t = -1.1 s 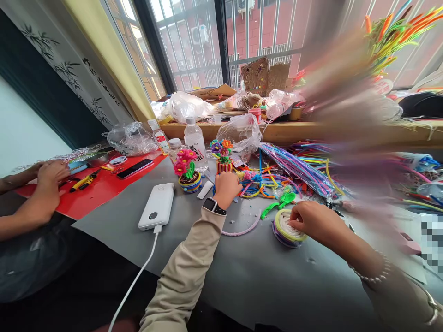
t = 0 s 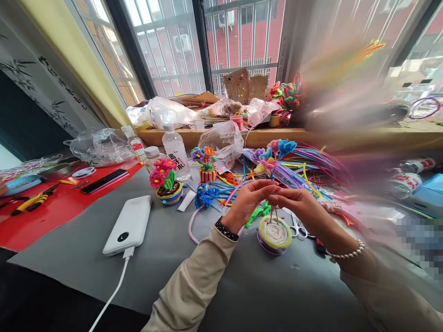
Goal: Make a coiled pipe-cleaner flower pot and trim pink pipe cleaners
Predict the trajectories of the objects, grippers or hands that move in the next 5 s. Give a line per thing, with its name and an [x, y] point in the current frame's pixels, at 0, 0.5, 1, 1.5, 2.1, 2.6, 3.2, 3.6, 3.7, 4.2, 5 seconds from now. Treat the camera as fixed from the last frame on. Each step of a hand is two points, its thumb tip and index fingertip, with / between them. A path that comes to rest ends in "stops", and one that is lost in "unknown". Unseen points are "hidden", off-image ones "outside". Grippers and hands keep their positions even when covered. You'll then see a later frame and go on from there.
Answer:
bunch of pipe-cleaner flowers: [273, 164] [270, 166] [285, 175] [244, 157] [245, 157] [243, 157] [247, 158] [253, 162] [255, 167] [255, 177] [251, 174]
striped coiled pipe-cleaner pot: [275, 236] [275, 236] [275, 236] [275, 234] [280, 236] [296, 196] [304, 206] [306, 217] [302, 212] [293, 197] [290, 195]
left hand: [275, 187]/[274, 184] [275, 189]/[271, 188] [286, 204]/[287, 202] [253, 177]/[249, 177] [253, 178]/[250, 177] [252, 177]/[249, 177] [254, 179]/[250, 178] [260, 183]/[256, 183] [263, 183]/[258, 187] [276, 190]/[282, 197] [286, 205]/[279, 194]
right hand: [270, 198]/[266, 204] [272, 199]/[269, 201] [281, 190]/[278, 195] [278, 215]/[285, 219] [284, 217]/[285, 223] [291, 193]/[291, 194] [296, 191]/[296, 193] [297, 192]/[295, 195] [298, 190]/[295, 191] [298, 181]/[296, 181] [296, 182]/[292, 179]

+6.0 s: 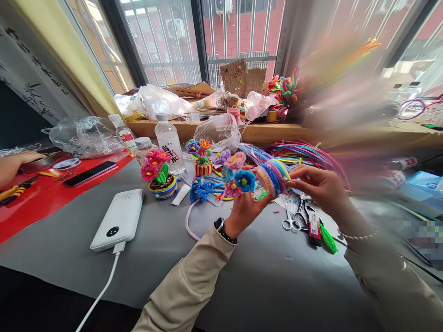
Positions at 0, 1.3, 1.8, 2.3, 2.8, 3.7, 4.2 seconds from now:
bunch of pipe-cleaner flowers: [235, 176] hidden [257, 237] [236, 201] [217, 167] [199, 154] [202, 152]
striped coiled pipe-cleaner pot: [273, 178] [282, 193] [276, 191] [284, 196] [280, 191] [268, 216] [269, 217]
right hand: [288, 185]/[288, 182] [303, 190]/[298, 191] [303, 177]/[291, 173] [303, 185]/[288, 191] [308, 193]/[294, 195] [272, 219]/[275, 221] [273, 218]/[266, 219]

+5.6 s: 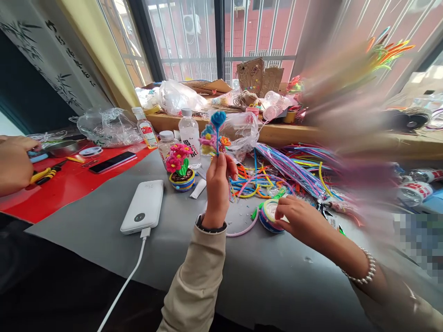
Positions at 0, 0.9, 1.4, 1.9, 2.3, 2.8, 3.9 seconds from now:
bunch of pipe-cleaner flowers: [215, 136] [214, 187] [97, 227] [93, 234] [187, 183] [271, 221] [262, 214]
striped coiled pipe-cleaner pot: [273, 216] [288, 193] [217, 218] [227, 228] [224, 206] stops
pink pipe cleaner: [241, 231] [241, 231] [241, 231] [241, 231] [241, 231] [241, 231] [263, 167]
left hand: [224, 152]/[232, 164] [225, 206]/[231, 214] [156, 238]/[175, 234] [158, 244]/[178, 238] [200, 214]/[211, 211] [255, 232]/[256, 238] [242, 232]/[248, 216]
right hand: [277, 220]/[280, 223] [293, 197]/[294, 199] [225, 222]/[222, 224] [233, 225]/[233, 229] [230, 206]/[229, 203] [285, 182]/[285, 184] [266, 170]/[255, 161]

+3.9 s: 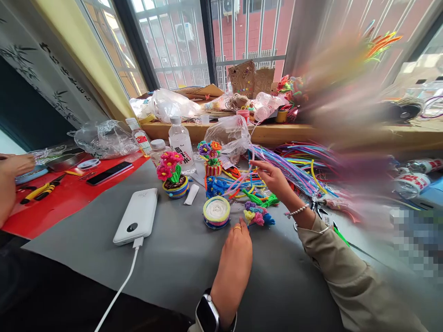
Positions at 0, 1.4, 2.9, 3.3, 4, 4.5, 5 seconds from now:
bunch of pipe-cleaner flowers: [256, 218] [265, 220] stops
pink pipe cleaner: [248, 172] [287, 149] [294, 170] [289, 179] [268, 171] [267, 163] [265, 170]
left hand: [237, 237]/[243, 220] [218, 180]/[218, 177] [286, 186]/[282, 191] [273, 185]/[269, 182] [275, 179]/[274, 179] [270, 176]/[269, 179] [272, 180]/[270, 180]
right hand: [259, 173]/[248, 164] [290, 157]/[291, 139] [294, 170]/[286, 175] [295, 173]/[292, 177] [283, 179]/[281, 180] [281, 183]/[277, 185] [269, 187]/[265, 184]

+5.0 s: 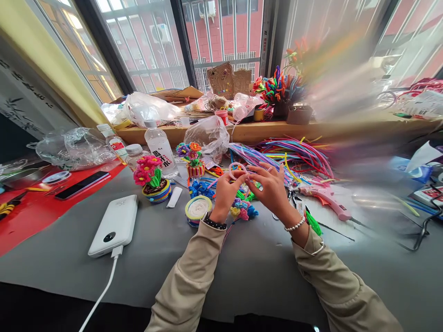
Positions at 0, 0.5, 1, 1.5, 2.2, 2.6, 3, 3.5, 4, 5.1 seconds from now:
pink pipe cleaner: [237, 166] [236, 167] [243, 162] [235, 157] [250, 167] [260, 178] [264, 177] [270, 180] [272, 182] [276, 178]
left hand: [248, 175]/[247, 175] [241, 169]/[240, 169] [249, 173]/[247, 176] [232, 166]/[232, 165] [253, 178]/[257, 183] [262, 192]/[269, 201] [264, 193]/[265, 198] [266, 200]/[268, 208] [267, 203]/[268, 209] [262, 194]/[260, 201]
right hand: [247, 182]/[244, 179] [252, 177]/[249, 183] [260, 170]/[253, 173] [248, 184]/[245, 190] [258, 182]/[249, 183] [262, 184]/[255, 190] [261, 176]/[266, 180] [278, 177]/[265, 173] [279, 171]/[281, 177] [300, 162]/[297, 163]

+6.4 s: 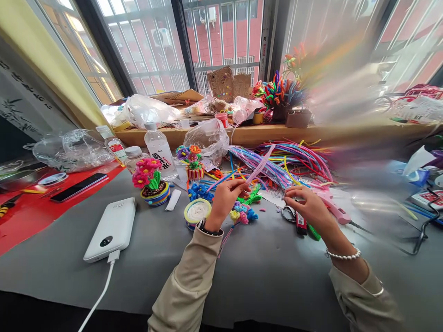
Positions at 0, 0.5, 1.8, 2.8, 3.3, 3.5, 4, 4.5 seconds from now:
pink pipe cleaner: [260, 166] [271, 173] [288, 187] [286, 185] [289, 192] [290, 190] [289, 189] [263, 164]
small silver scissors: [285, 198] [293, 192] [321, 189] [313, 187] [315, 189] [317, 189] [315, 188] [281, 200]
left hand: [251, 184]/[251, 186] [254, 190]/[254, 188] [264, 201]/[264, 203] [262, 200]/[264, 203] [265, 207]/[267, 208] [266, 208]/[268, 209] [265, 206]/[265, 208] [256, 189]/[256, 191]
right hand: [283, 199]/[284, 202] [307, 205]/[288, 217] [336, 202]/[307, 206] [325, 199]/[315, 213] [343, 197]/[307, 210] [344, 199]/[311, 213] [333, 201]/[313, 215] [275, 204]/[285, 214]

